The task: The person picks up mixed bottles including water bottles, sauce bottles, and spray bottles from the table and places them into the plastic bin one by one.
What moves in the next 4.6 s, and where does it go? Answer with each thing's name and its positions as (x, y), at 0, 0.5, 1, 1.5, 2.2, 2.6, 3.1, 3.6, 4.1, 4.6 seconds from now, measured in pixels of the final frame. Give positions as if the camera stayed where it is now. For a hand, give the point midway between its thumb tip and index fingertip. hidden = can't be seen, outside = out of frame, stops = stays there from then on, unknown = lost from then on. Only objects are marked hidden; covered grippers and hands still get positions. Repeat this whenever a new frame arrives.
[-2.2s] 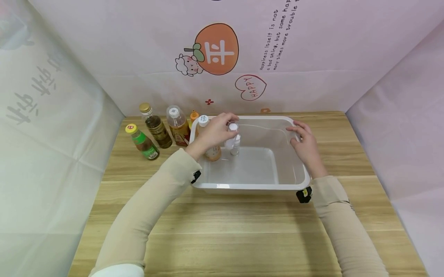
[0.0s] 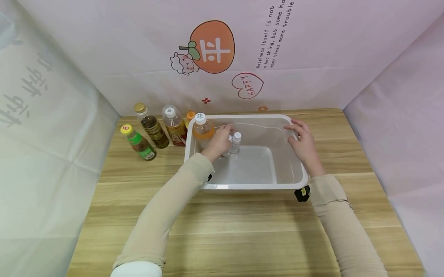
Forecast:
left hand: (236, 136) (238, 136) (237, 137) (240, 134) (244, 125) (240, 112) (213, 96) (187, 95) (158, 103) (134, 115)

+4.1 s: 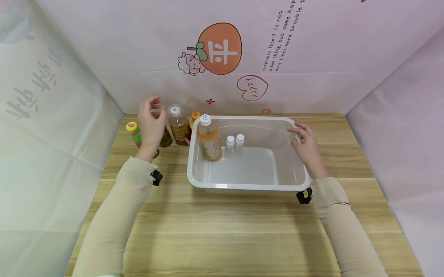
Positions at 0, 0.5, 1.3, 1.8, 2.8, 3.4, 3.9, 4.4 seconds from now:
green-label sauce bottle with yellow cap: (138, 138) (138, 138) (145, 143) (146, 143) (144, 145) (143, 139) (149, 131) (158, 131)
left hand: (165, 102) (140, 113) (137, 123) (138, 126) (134, 126) (132, 116) (140, 107) (150, 100)

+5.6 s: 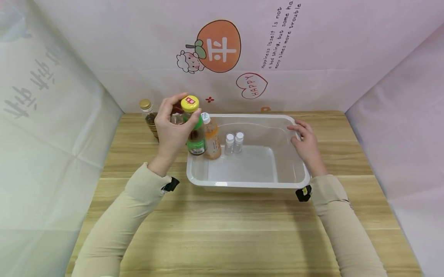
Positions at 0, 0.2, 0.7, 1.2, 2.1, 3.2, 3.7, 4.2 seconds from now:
green-label sauce bottle with yellow cap: (194, 132) (199, 132) (211, 137) (221, 146) (233, 154) (237, 152) stops
left hand: (197, 103) (203, 104) (219, 112) (229, 125) (242, 137) (247, 138) (246, 137) (238, 132)

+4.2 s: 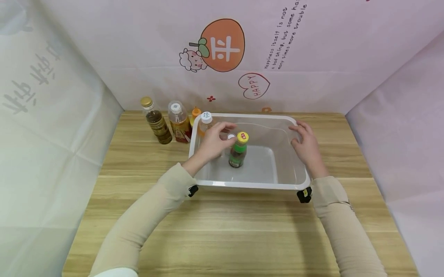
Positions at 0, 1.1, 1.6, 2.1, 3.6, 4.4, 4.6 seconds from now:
glass oil bottle with gold cap: (157, 122) (157, 122) (157, 122) (155, 125) (156, 125) (154, 127) (152, 131)
left hand: (240, 132) (174, 105) (155, 102) (151, 100) (153, 103) (151, 109) (148, 110)

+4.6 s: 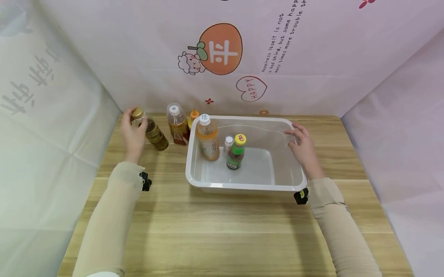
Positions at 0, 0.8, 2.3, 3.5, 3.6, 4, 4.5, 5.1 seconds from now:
glass oil bottle with gold cap: (153, 132) (154, 131) (180, 118) (207, 135) (208, 137) (214, 146) (217, 151) (217, 155)
left hand: (146, 112) (145, 108) (173, 83) (211, 110) (213, 113) (222, 126) (224, 133) (225, 137)

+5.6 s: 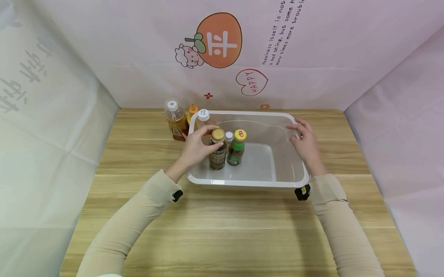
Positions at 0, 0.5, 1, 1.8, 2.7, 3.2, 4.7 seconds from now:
left hand: (225, 136) (224, 134) (224, 133) (206, 122) (171, 109) (175, 104) (176, 109)

